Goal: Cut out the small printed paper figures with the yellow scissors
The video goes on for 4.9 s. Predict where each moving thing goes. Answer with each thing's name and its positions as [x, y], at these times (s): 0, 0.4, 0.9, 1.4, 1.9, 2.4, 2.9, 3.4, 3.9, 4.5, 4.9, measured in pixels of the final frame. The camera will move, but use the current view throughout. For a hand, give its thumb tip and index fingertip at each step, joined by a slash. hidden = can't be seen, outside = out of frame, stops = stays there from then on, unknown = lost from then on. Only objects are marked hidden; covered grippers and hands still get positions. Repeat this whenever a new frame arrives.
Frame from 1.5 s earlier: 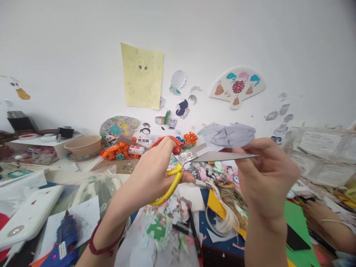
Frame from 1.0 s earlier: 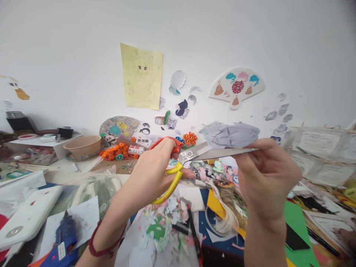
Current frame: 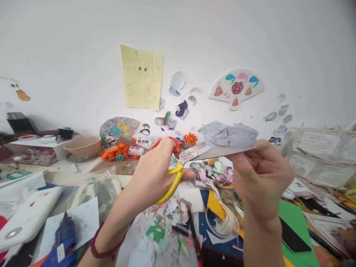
yellow and red handled scissors: [186, 157] [186, 157] [187, 157] [186, 156] [186, 157] [187, 158] [189, 158] [190, 158] [191, 158] [192, 159] [195, 158]
left hand: [186, 166]/[175, 158] [192, 164]/[175, 160] [192, 163]/[174, 160] [189, 164]/[173, 159] [192, 164]/[172, 162] [189, 164]/[172, 163] [194, 166]/[175, 164] [190, 164]/[176, 163] [192, 163]/[178, 162] [196, 165]/[178, 165] [199, 167]/[183, 166]
right hand: [228, 150]/[236, 150] [231, 150]/[236, 149] [234, 152]/[236, 150] [230, 152]/[235, 149] [228, 152]/[233, 149] [228, 152]/[235, 147] [220, 152]/[223, 147] [220, 151]/[219, 146] [218, 155]/[218, 151] [220, 156]/[222, 152] [220, 151]/[221, 145]

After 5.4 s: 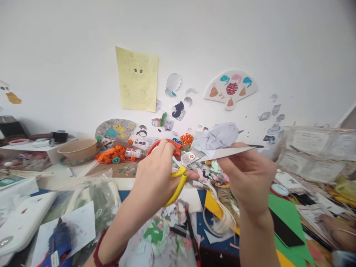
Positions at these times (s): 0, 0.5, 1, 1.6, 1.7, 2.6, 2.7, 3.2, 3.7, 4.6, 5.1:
yellow and red handled scissors: [189, 158] [191, 160] [191, 162] [191, 162] stops
small printed paper figure: [219, 137] [221, 139] [222, 139] [221, 140] [221, 140] [220, 141] [218, 142] [219, 143] [219, 144] [213, 146] [214, 145]
left hand: [186, 164]/[175, 161] [192, 168]/[179, 163] [188, 169]/[176, 167] [194, 166]/[176, 167] [194, 164]/[177, 167] [189, 169]/[174, 168] [188, 171]/[175, 168] [185, 175]/[174, 169] [191, 172]/[176, 171] [188, 170]/[173, 166] [189, 172]/[173, 170]
right hand: [215, 154]/[216, 155] [217, 155]/[218, 157] [217, 155]/[219, 152] [218, 158]/[220, 160] [218, 158]/[220, 159] [219, 156]/[219, 159] [218, 157]/[217, 163] [215, 159]/[216, 159] [216, 157]/[216, 163] [214, 161]/[214, 162] [215, 159]/[218, 164]

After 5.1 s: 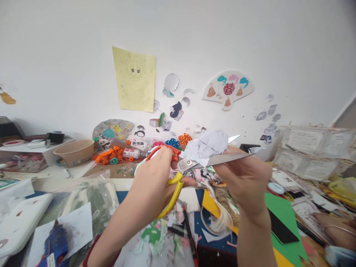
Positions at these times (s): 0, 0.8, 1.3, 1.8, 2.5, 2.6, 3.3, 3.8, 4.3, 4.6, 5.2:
yellow and red handled scissors: [186, 165] [186, 166] [185, 165] [143, 143] [147, 143] [146, 143] [142, 146] [142, 146] [145, 146] [128, 143] [144, 140]
small printed paper figure: [210, 145] [210, 145] [210, 145] [195, 145] [176, 154] [175, 153] [176, 155] [178, 155] [180, 156] [171, 151] [176, 156]
left hand: [186, 172]/[170, 170] [191, 170]/[171, 172] [180, 175]/[173, 170] [164, 156]/[157, 152] [178, 154]/[163, 155] [180, 154]/[162, 157] [180, 156]/[160, 159] [182, 157]/[162, 160] [186, 160]/[164, 162] [176, 154]/[156, 159] [179, 155]/[166, 158]
right hand: [211, 159]/[213, 164] [212, 159]/[213, 162] [212, 159]/[214, 160] [199, 156]/[201, 160] [181, 168]/[182, 169] [181, 168]/[182, 170] [186, 170]/[185, 173] [189, 172]/[189, 176] [191, 174]/[193, 180] [188, 180]/[191, 188] [186, 168]/[184, 171]

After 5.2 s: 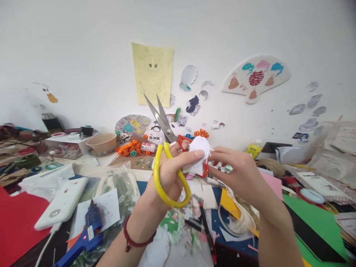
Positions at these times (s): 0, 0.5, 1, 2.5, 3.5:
yellow and red handled scissors: [169, 133] [188, 140] [172, 130] [178, 134] [186, 156]
small printed paper figure: [199, 151] [211, 165] [217, 148] [217, 152] [226, 152]
left hand: [206, 151]/[191, 153] [220, 163]/[206, 162] [201, 136]/[192, 148] [201, 145]/[187, 149] [189, 165]/[174, 154]
right hand: [208, 164]/[206, 168] [228, 159]/[217, 158] [230, 155]/[233, 156] [224, 156]/[227, 156] [236, 159]/[230, 154]

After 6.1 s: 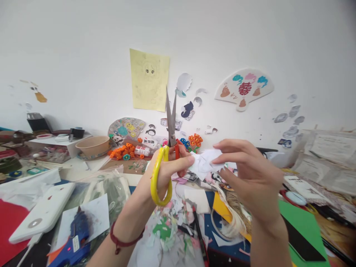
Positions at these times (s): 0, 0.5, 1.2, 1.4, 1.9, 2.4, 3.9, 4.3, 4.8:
yellow and red handled scissors: [171, 139] [169, 140] [171, 140] [168, 136] [175, 160] [189, 165] stops
small printed paper figure: [206, 162] [206, 154] [201, 153] [209, 148] [236, 150] [242, 146] [231, 150] stops
left hand: [197, 158]/[185, 158] [194, 151]/[182, 153] [189, 145]/[181, 150] [181, 140]/[176, 141] [179, 177]/[170, 162] [192, 179]/[182, 164] [198, 174]/[180, 167] [202, 175]/[180, 167] [201, 178]/[179, 168]
right hand: [221, 163]/[215, 164] [212, 159]/[210, 157] [200, 160]/[199, 155] [209, 155]/[207, 153] [225, 155]/[227, 151] [229, 153]/[229, 153] [220, 160]/[222, 154] stops

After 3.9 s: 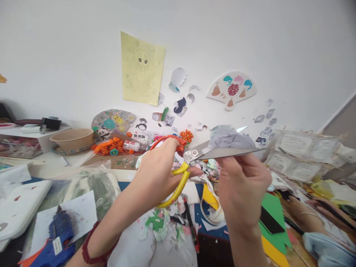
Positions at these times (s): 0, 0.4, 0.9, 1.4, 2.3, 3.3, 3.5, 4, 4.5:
yellow and red handled scissors: [191, 156] [191, 156] [191, 157] [194, 157] [195, 157] [184, 156] [180, 155] [182, 156] [187, 156]
left hand: [197, 163]/[179, 158] [201, 164]/[178, 158] [199, 168]/[177, 159] [202, 166]/[180, 160] [201, 165]/[181, 160] [185, 170]/[171, 158] [186, 172]/[167, 158] [189, 169]/[169, 158] [197, 166]/[179, 163]
right hand: [219, 149]/[222, 143] [218, 148]/[222, 143] [219, 149]/[223, 145] [222, 148]/[227, 145] [222, 147]/[224, 138] [224, 149]/[225, 147] [224, 151]/[225, 142] [219, 154]/[223, 143] [211, 154]/[216, 145]

